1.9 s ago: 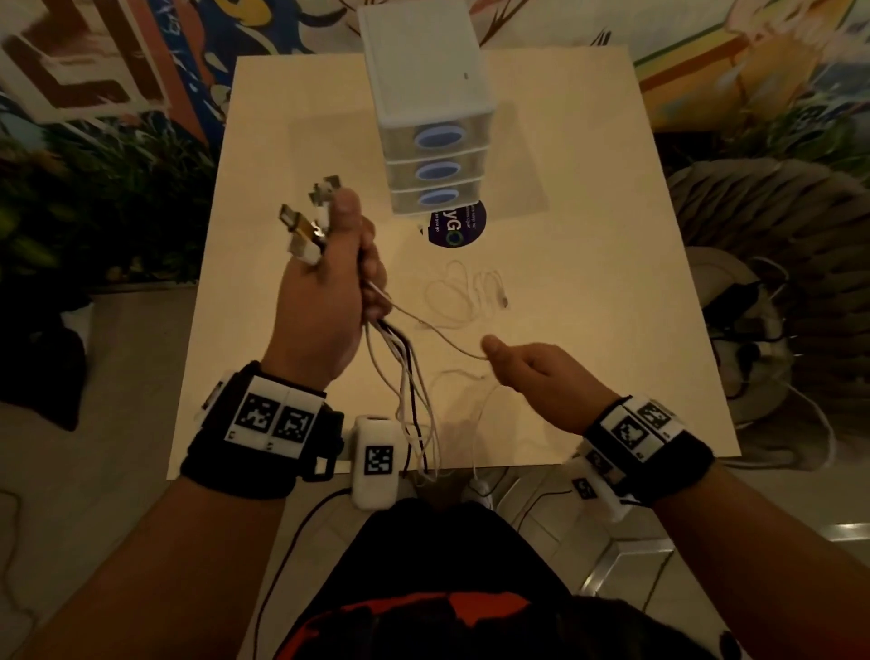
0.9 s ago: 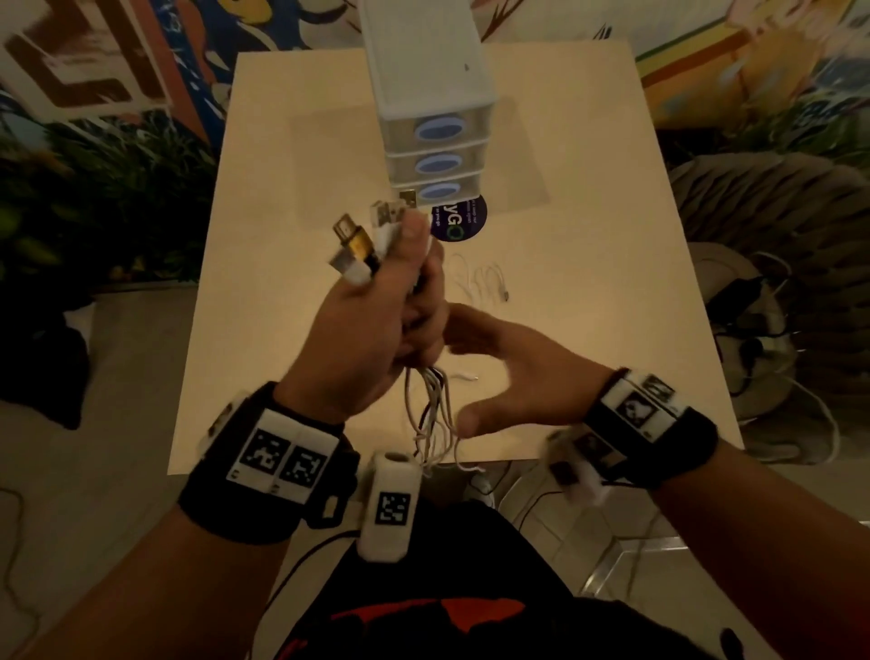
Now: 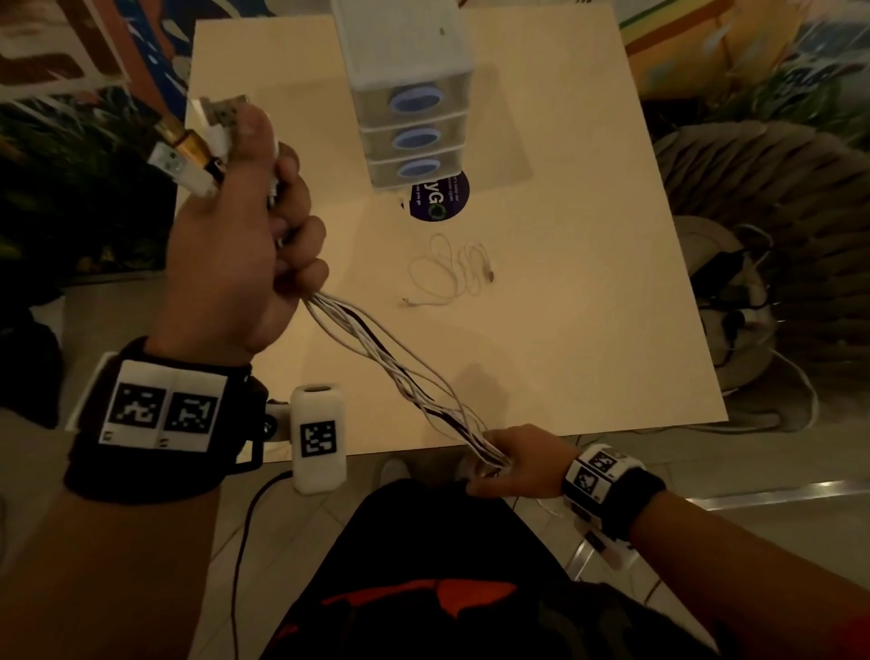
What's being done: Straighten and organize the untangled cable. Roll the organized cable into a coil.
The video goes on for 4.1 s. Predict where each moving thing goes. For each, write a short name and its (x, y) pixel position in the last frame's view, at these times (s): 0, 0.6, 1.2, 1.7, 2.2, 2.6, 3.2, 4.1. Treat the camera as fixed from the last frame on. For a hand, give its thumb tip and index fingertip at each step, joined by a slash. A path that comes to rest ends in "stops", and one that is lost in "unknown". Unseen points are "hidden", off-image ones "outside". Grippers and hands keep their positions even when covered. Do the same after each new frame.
bundle of black and white cables: (340, 317) (340, 351) (355, 340) (420, 335) (381, 289) (359, 278) (380, 292) (455, 337)
thin white cable: (447, 271) (446, 266) (512, 239) (509, 341) (480, 265) (490, 281) hidden hidden
left hand: (250, 114)/(292, 184) (284, 191)/(312, 247) (334, 174)/(334, 234) (455, 186)/(461, 213) (334, 136)/(356, 185) (261, 99)/(297, 154) (341, 132)/(344, 131) (473, 167)/(482, 202)
right hand: (467, 484)/(480, 466) (484, 266)/(500, 253) (495, 210)/(496, 203) (437, 226)/(457, 134) (464, 263)/(475, 316) (522, 310)/(545, 347) (452, 445)/(464, 471) (437, 305)/(415, 235)

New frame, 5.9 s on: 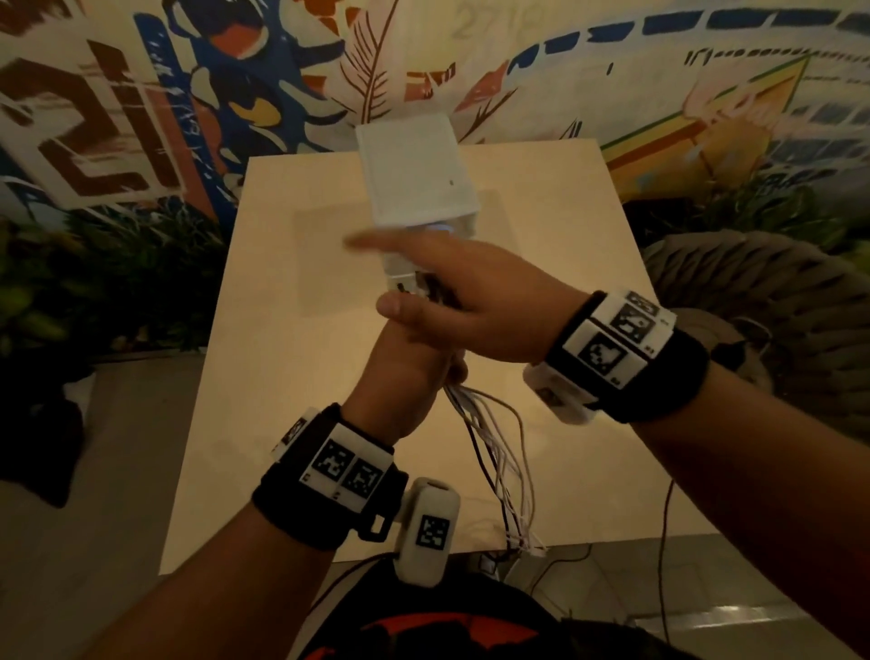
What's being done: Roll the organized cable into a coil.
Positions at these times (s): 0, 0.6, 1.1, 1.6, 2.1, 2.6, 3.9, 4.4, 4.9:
bundle of black and white cables: (465, 404) (431, 350) (455, 343) (446, 342) (459, 321) (438, 350) (418, 273) (426, 300) (415, 281)
left hand: (453, 306)/(469, 309) (393, 234)/(380, 269) (462, 352)/(462, 325) (426, 349)/(441, 327) (451, 354)/(442, 333) (439, 363)/(419, 351) (477, 266)/(503, 257) (432, 215)/(441, 263) (450, 304)/(426, 299)
right hand: (387, 293)/(362, 237) (473, 359)/(494, 399) (471, 341)/(498, 377) (462, 323)/(473, 352) (425, 350)/(459, 347) (427, 372)/(449, 376) (419, 327)/(448, 341) (438, 336)/(471, 365) (489, 332)/(496, 372)

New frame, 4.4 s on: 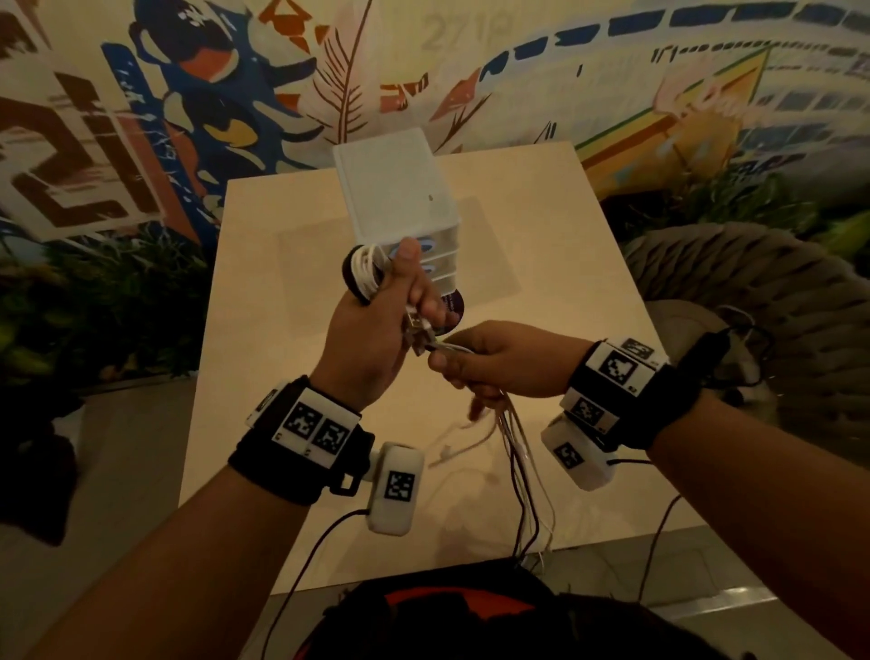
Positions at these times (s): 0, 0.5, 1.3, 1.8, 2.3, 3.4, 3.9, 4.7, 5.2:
bundle of black and white cables: (412, 324) (400, 303) (460, 376) (454, 375) (429, 330) (360, 279) (432, 366) (455, 379) (451, 384)
left hand: (411, 242)/(423, 288) (436, 324)/(412, 321) (458, 396)/(449, 371) (458, 396)/(442, 387) (451, 376)/(440, 268) (414, 264)/(410, 291) (427, 375)/(430, 371) (437, 389)/(426, 378) (434, 406)/(423, 397)
right hand: (426, 358)/(460, 383) (477, 348)/(486, 386) (470, 351)/(480, 386) (445, 420)/(459, 412) (450, 350)/(465, 364) (469, 357)/(495, 398) (475, 340)/(495, 379) (445, 321)/(457, 373) (434, 408)/(460, 395)

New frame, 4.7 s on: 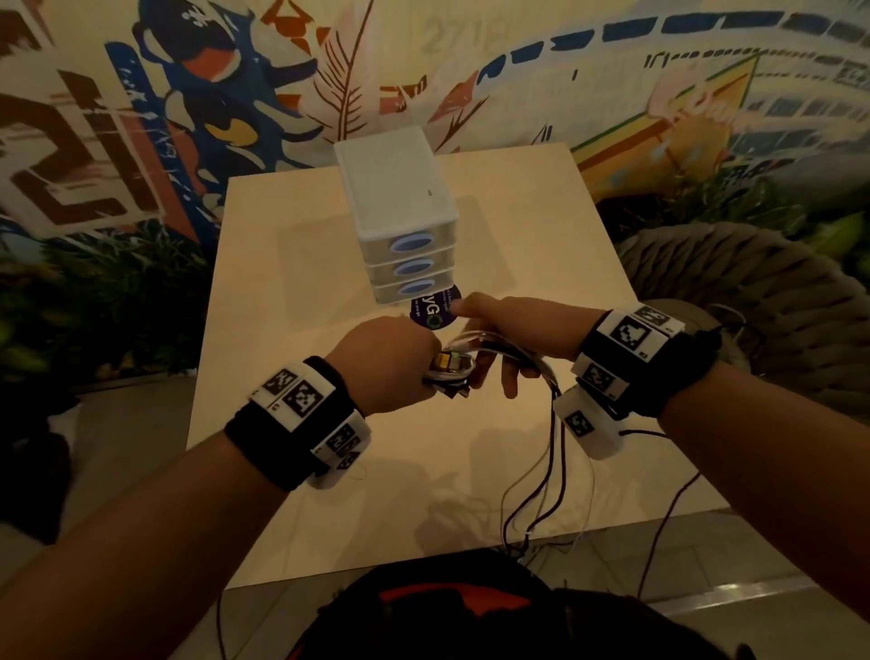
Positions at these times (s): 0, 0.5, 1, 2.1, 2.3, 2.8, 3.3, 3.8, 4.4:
bundle of black and white cables: (454, 365) (450, 370) (445, 309) (439, 299) (449, 324) (468, 358) (455, 376) (459, 350) (413, 296)
left hand: (436, 375)/(425, 365) (433, 392)/(422, 383) (461, 342)/(461, 286) (466, 323)/(487, 286) (463, 341)/(468, 321) (450, 352)/(443, 349) (455, 387)/(444, 386) (455, 359)/(455, 330) (475, 312)/(490, 298)
right hand: (445, 307)/(456, 359) (434, 393)/(458, 381) (450, 349)/(461, 361) (462, 331)/(468, 371) (464, 335)/(454, 363) (477, 341)/(453, 371) (446, 410)/(463, 410) (467, 378)/(480, 378) (434, 363)/(408, 345)

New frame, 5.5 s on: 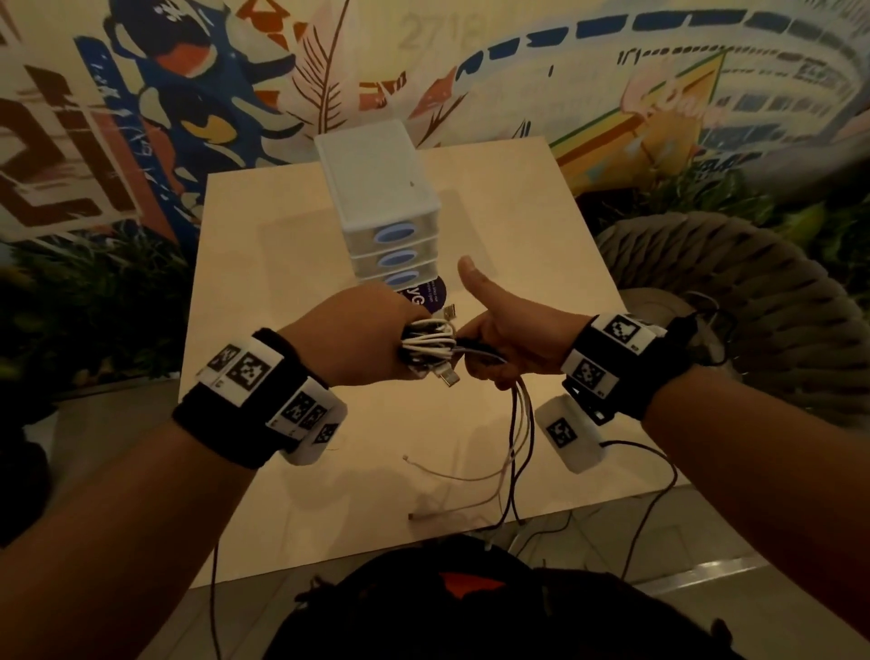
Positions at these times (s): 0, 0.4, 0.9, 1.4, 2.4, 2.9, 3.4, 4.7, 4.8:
bundle of black and white cables: (431, 343) (443, 352) (436, 346) (439, 353) (419, 296) (391, 268) (366, 277) (429, 270) (433, 269)
left hand: (430, 362)/(416, 343) (437, 362)/(418, 354) (426, 356)/(406, 352) (425, 363)/(408, 365) (472, 316)/(490, 291) (431, 261)/(435, 285) (410, 274)/(410, 287) (430, 284)/(407, 285) (429, 280)/(405, 277)
right hand: (458, 263)/(446, 376) (415, 379)/(434, 384) (416, 376)/(437, 381) (415, 400)/(426, 395) (428, 339)/(412, 339) (426, 349)/(442, 380) (463, 406)/(500, 428) (447, 239)/(457, 285) (441, 239)/(449, 290)

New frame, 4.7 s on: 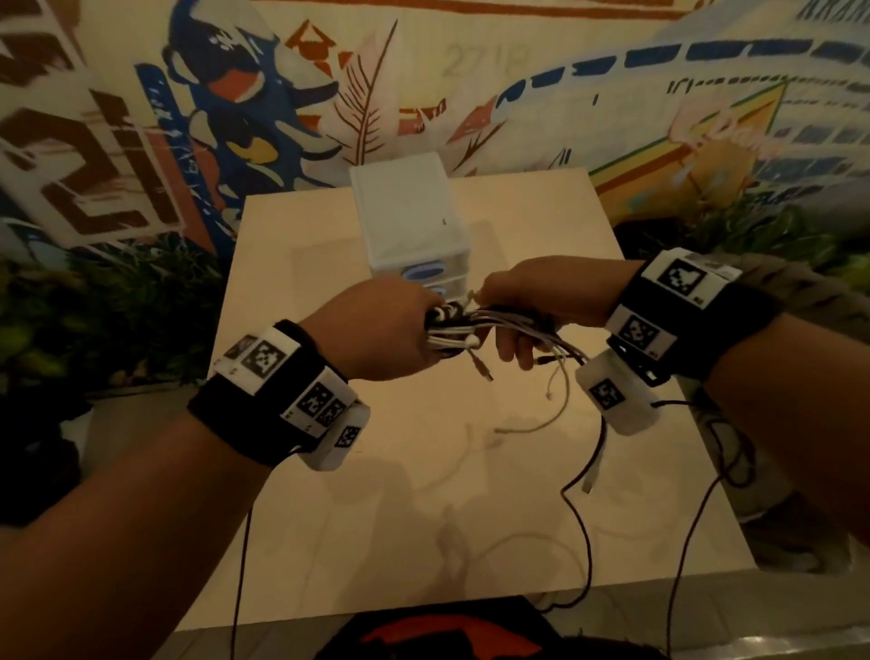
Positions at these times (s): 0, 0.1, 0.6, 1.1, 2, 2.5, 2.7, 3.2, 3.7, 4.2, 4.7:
bundle of black and white cables: (457, 327) (460, 326) (458, 325) (458, 315) (419, 249) (357, 237) (413, 275) (452, 324) (466, 337) (456, 332) (448, 295)
left hand: (456, 345)/(432, 339) (456, 340)/(431, 329) (465, 345)/(441, 339) (447, 331)/(445, 306) (465, 245)/(487, 231) (407, 240)/(404, 254) (446, 299)/(454, 261) (461, 345)/(458, 296) (471, 335)/(446, 322) (460, 338)/(443, 326) (454, 347)/(423, 236)
right hand: (478, 296)/(486, 345) (471, 297)/(477, 349) (449, 358)/(472, 358) (439, 358)/(464, 353) (421, 286)/(404, 296) (458, 316)/(469, 348) (472, 312)/(478, 342) (432, 277)/(473, 354) (435, 352)/(454, 362) (437, 384)/(450, 368) (468, 335)/(487, 339)

